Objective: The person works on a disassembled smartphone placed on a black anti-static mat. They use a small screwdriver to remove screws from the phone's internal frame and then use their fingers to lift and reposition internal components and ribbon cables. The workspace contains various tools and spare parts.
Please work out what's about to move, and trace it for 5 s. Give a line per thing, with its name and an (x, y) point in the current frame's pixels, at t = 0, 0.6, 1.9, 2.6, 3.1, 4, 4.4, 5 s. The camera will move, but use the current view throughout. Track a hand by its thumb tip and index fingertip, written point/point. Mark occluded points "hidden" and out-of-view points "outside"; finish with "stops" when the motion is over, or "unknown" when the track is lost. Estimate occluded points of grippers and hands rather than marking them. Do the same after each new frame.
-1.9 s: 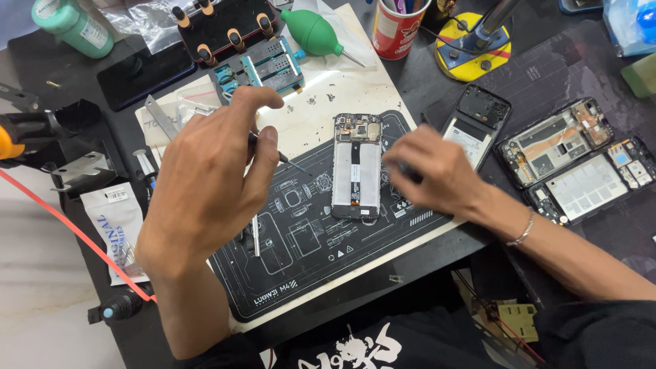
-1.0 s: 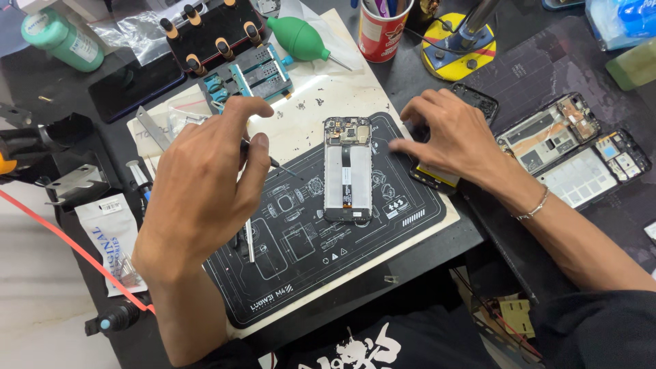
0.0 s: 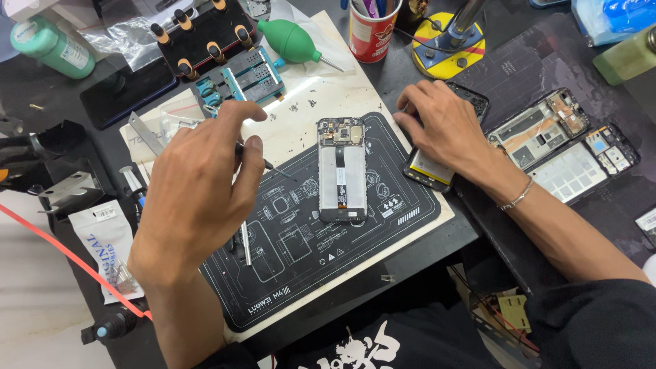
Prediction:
right hand: (395, 117)/(405, 109) (394, 114)/(395, 105) (428, 127)/(388, 112) (419, 136)/(388, 98) (424, 127)/(395, 91) (403, 129)/(363, 102) (403, 128)/(364, 101) (401, 119)/(371, 87)

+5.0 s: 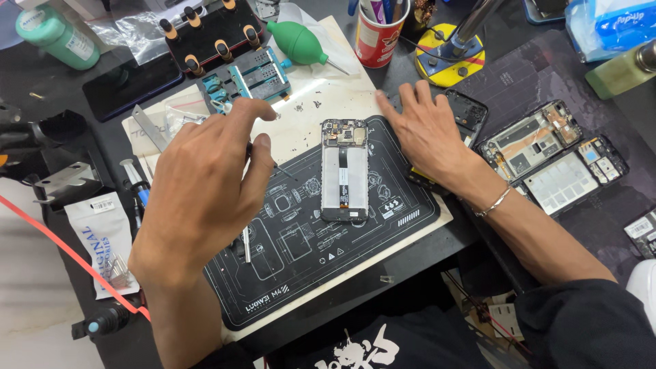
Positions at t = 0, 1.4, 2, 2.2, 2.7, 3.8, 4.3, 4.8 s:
right hand: (406, 122)/(378, 89) (393, 126)/(377, 103) (400, 121)/(369, 92) (397, 114)/(372, 82) (389, 120)/(353, 94) (402, 115)/(374, 81) (401, 122)/(362, 93) (392, 108)/(388, 100)

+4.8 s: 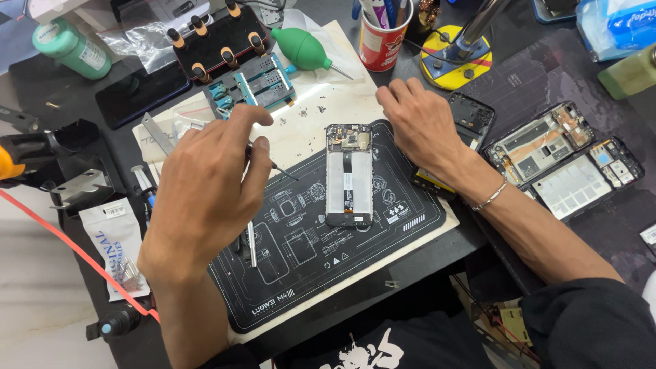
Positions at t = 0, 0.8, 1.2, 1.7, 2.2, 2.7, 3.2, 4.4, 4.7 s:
small black precision screwdriver: (269, 163) (262, 153) (269, 137) (268, 136) (266, 139) (270, 125) (272, 111) stops
left hand: (262, 139)/(261, 122) (261, 134)/(256, 120) (266, 129)/(257, 123) (263, 127)/(254, 121) (262, 128)/(256, 120) (264, 122)/(258, 123) (270, 113)/(263, 115) stops
right hand: (395, 112)/(391, 104) (377, 124)/(390, 118) (363, 124)/(353, 116) (351, 141)/(352, 130) (348, 144)/(350, 135) (349, 135)/(349, 127) (366, 113)/(339, 102) (368, 119)/(335, 98) (370, 111)/(330, 91)

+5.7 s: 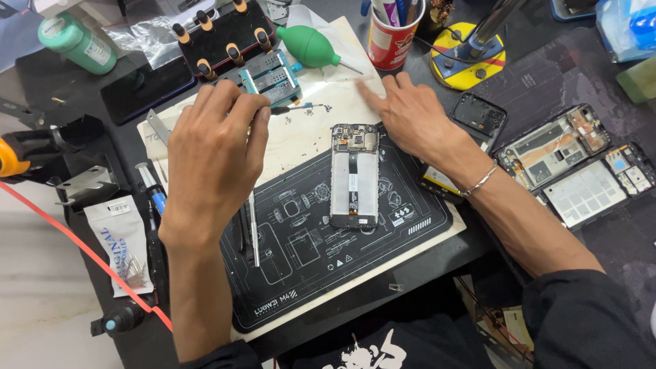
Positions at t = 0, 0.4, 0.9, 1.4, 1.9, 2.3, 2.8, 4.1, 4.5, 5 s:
small black precision screwdriver: (274, 111) (273, 112) (277, 113) (276, 112) (281, 111) (286, 112) (287, 112) (289, 116) stops
left hand: (267, 111)/(263, 111) (266, 112)/(262, 112) (272, 111)/(266, 113) (271, 110)/(265, 114) (276, 111)/(270, 111) (282, 112)/(277, 113) (282, 112)/(276, 111) (283, 116)/(279, 115) stops
right hand: (393, 113)/(363, 76) (399, 113)/(381, 79) (376, 118)/(337, 95) (372, 129)/(329, 99) (375, 127)/(338, 104) (373, 130)/(335, 110) (374, 128)/(339, 112) (348, 113)/(348, 108) (351, 112)/(346, 107) (345, 115)/(342, 108)

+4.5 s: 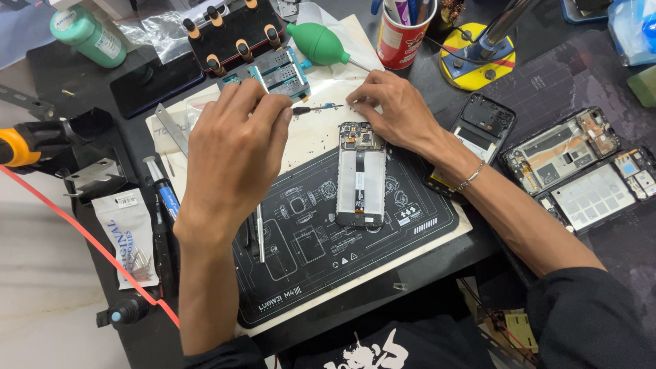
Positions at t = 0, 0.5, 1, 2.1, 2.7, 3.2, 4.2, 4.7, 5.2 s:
small black precision screwdriver: (294, 111) (298, 113) (297, 113) (286, 124) (305, 193) (322, 198) (334, 198) hidden hidden
left hand: (290, 111)/(283, 110) (292, 113)/(288, 111) (291, 113)/(286, 111) (275, 125)/(271, 121) (320, 189)/(297, 189) (342, 195)/(320, 192) (348, 195)/(334, 189) (350, 193)/(341, 189) (356, 202)/(358, 176)
right hand: (357, 108)/(352, 103) (352, 112)/(349, 104) (354, 110)/(353, 104) (351, 123)/(348, 114) (364, 195)/(371, 183) (378, 222)/(382, 211) (371, 229)/(372, 208) stops

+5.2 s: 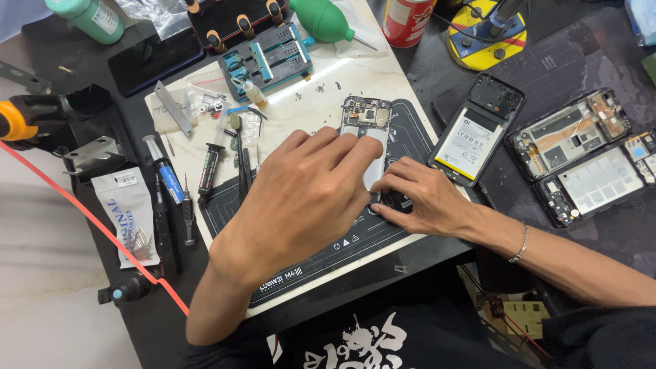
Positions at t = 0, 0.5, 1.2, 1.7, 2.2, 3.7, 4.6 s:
left hand: (362, 183)/(365, 156) (361, 169)/(360, 153) (367, 175)/(378, 140) (370, 191)/(368, 171) (373, 170)/(364, 161) (361, 185)/(371, 138) (366, 196)/(390, 143)

